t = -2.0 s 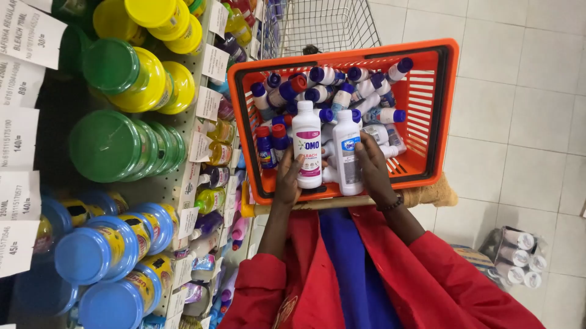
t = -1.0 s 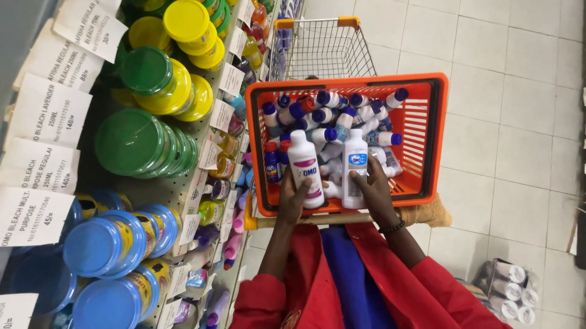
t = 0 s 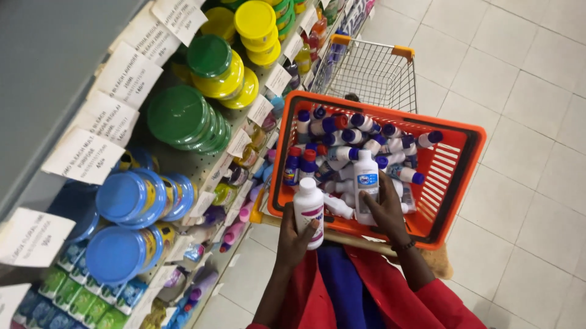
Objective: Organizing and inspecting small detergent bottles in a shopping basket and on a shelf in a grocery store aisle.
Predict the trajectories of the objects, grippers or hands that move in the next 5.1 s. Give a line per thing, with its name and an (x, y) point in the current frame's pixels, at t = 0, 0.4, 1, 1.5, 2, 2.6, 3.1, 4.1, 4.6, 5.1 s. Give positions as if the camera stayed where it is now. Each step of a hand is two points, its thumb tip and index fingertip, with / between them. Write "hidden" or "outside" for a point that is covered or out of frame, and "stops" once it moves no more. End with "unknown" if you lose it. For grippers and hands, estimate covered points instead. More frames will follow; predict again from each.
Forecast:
large white OMO bottle with pink label: (309, 213) (314, 218) (326, 218) (315, 206) (315, 203) (319, 206) (307, 203) (309, 199) (302, 196) (299, 199)
large white bottle with blue and grey label: (366, 187) (369, 186) (372, 185) (370, 186) (371, 185) (373, 186) (379, 183) (365, 175) (342, 166) (324, 160)
left hand: (314, 218)/(305, 203) (317, 213)/(315, 209) (320, 218)/(326, 200) (304, 205)/(303, 192) (309, 200)/(309, 189) (303, 202)/(314, 194) (309, 202)/(299, 189) (319, 205)/(293, 186) (304, 202)/(289, 185) (301, 203)/(285, 187)
right hand: (361, 193)/(376, 168) (361, 193)/(377, 166) (373, 187)/(375, 170) (369, 187)/(371, 168) (372, 185)/(374, 168) (380, 180)/(377, 168) (381, 185)/(386, 165) (361, 182)/(369, 163) (356, 191)/(361, 161) (352, 198)/(352, 182)

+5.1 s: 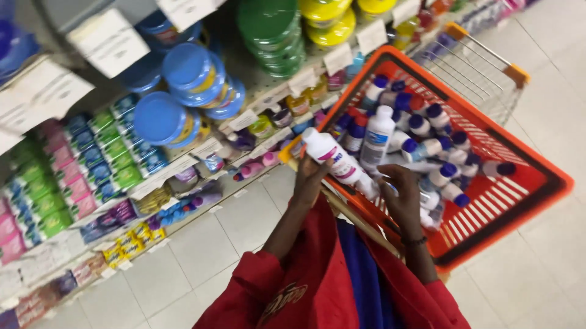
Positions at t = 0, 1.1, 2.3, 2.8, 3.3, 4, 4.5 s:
large white OMO bottle with pink label: (331, 157) (415, 185) (392, 145) stops
small white OMO bottle with blue label: hidden (372, 186) (368, 184) (362, 179) (360, 179) (356, 181) (353, 184)
left hand: (332, 160)/(324, 139) (365, 198)/(380, 178) (369, 199)/(377, 186) (362, 192)/(370, 180) (362, 193)/(367, 179) (361, 193)/(364, 179) (359, 194)/(362, 178)
right hand: (382, 182)/(390, 167) (396, 189)/(415, 170) (424, 223)/(422, 211) (415, 215)/(411, 204) (414, 217)/(411, 206) (395, 219)/(408, 202) (395, 219)/(409, 200)

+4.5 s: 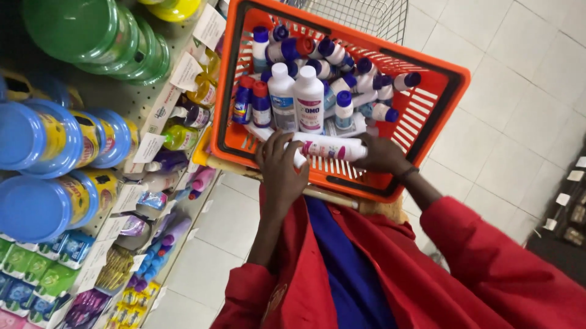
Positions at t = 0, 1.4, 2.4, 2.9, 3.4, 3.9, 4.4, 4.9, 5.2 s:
small white OMO bottle with blue label: (296, 157) (261, 182) (116, 197) (102, 181) (103, 170) (100, 182) (106, 179) (96, 183) (94, 184)
small white OMO bottle with blue label: hidden (291, 174) (191, 157) (141, 161) (143, 161) (140, 158) (132, 159) stops
left hand: (306, 164)/(301, 147) (282, 195)/(284, 168) (95, 219)/(108, 183) (130, 210)/(94, 177) (122, 208)/(99, 172) (104, 211)/(112, 166) (110, 203)/(109, 162) (108, 209)/(97, 170) (107, 212)/(95, 174)
right hand: (351, 165)/(356, 140) (295, 178)/(283, 152) (196, 174)/(197, 142) (145, 176)/(140, 140) (144, 191)/(138, 144) (150, 170)/(131, 138) (139, 169)/(131, 137) stops

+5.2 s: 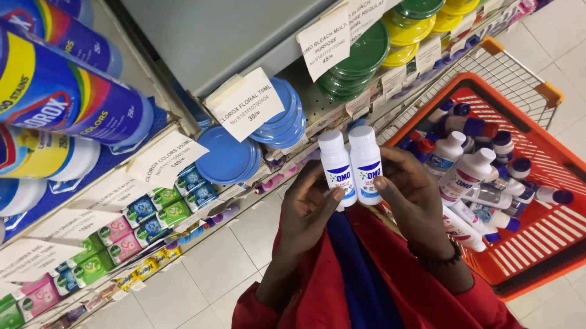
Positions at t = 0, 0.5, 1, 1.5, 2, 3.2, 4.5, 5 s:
large white OMO bottle with pink label: (462, 228) (462, 228) (462, 228) (462, 228) (443, 223) (473, 218) (562, 189) outside
small white OMO bottle with blue label: (337, 169) (339, 169) (363, 182) (384, 211) (385, 214) (381, 217) (378, 203) (374, 202)
small white OMO bottle with blue label: (366, 165) (367, 165) (393, 179) (412, 208) (407, 215) (400, 214) (395, 199) (391, 199)
left hand: (340, 195)/(336, 161) (343, 194)/(340, 162) (373, 202)/(370, 179) (406, 235)/(398, 223) (416, 233)/(420, 215) (403, 227)/(409, 209) (399, 210)/(403, 195) (396, 211)/(398, 193)
right hand: (375, 176)/(373, 149) (377, 177)/(374, 149) (388, 197)/(391, 167) (415, 226)/(441, 193) (468, 239)/(465, 230) (481, 217)/(511, 208) (502, 199)/(522, 174) (488, 213)/(490, 225)

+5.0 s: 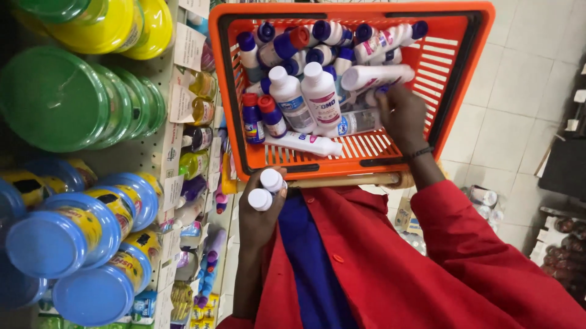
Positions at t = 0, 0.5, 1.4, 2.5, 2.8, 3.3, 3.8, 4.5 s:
large white OMO bottle with pink label: (321, 96) (321, 96) (321, 96) (380, 96) (394, 75) (394, 81) stops
small white OMO bottle with blue label: (261, 199) (276, 195) (283, 196) (270, 192) (260, 187) stops
small white OMO bottle with blue label: (273, 181) (291, 178) (297, 180) (287, 178) (274, 171) stops
large white bottle with blue and grey label: (355, 122) (345, 125) (387, 90) (353, 100) (417, 71) stops
small bleach bottle with blue cap: hidden hidden hidden hidden hidden (332, 86) (334, 87) (343, 66)
left hand: (285, 189)/(277, 168) (302, 187)/(296, 165) (308, 189)/(303, 169) (285, 186)/(295, 159) (273, 181)/(280, 152) (275, 177)/(279, 154) (275, 171)/(281, 157) (277, 172)/(278, 154)
right hand: (377, 94)/(386, 102) (362, 138)/(363, 118) (398, 90)/(426, 58) (343, 138)/(343, 109) (352, 122)/(358, 79) (334, 107)/(326, 79) (328, 100)/(332, 94) (330, 94)/(330, 90)

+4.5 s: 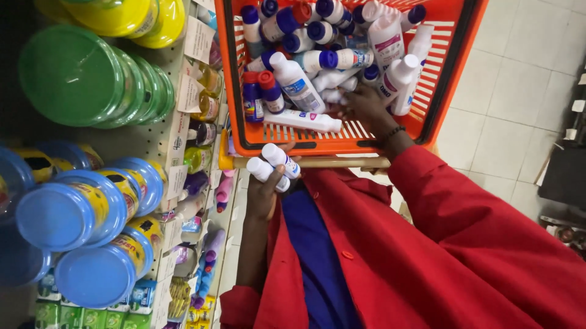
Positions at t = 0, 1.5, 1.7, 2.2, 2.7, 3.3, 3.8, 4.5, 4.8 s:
small white OMO bottle with blue label: (268, 175) (260, 167) (255, 168) (261, 175) (249, 192) (230, 192) (238, 186) (288, 185) (323, 165)
small white OMO bottle with blue label: (281, 161) (293, 159) (291, 160) (269, 158) (264, 174) (249, 175) (246, 168) (304, 172) (339, 152)
small white OMO bottle with blue label: hidden (282, 165) (279, 166) (274, 186) (260, 197) (246, 191) (260, 184) (329, 178) (371, 151)
small white OMO bottle with pink label: hidden hidden (347, 110) (358, 125) (257, 188) (263, 162) (259, 173) (322, 159) (364, 129)
left hand: (285, 163)/(286, 146) (295, 169)/(284, 141) (290, 172)/(282, 149) (289, 179)/(292, 148) (272, 190)/(267, 170) (254, 187)/(248, 160) (264, 188)/(253, 165) (317, 185)/(307, 172) (350, 162)/(342, 137)
right hand: (336, 91)/(336, 88) (329, 112)/(325, 99) (345, 124)/(333, 104) (383, 143)/(390, 126) (293, 174)/(271, 157) (287, 174)/(274, 146) (279, 192)/(266, 153) (321, 189)/(318, 149) (352, 160)/(356, 128)

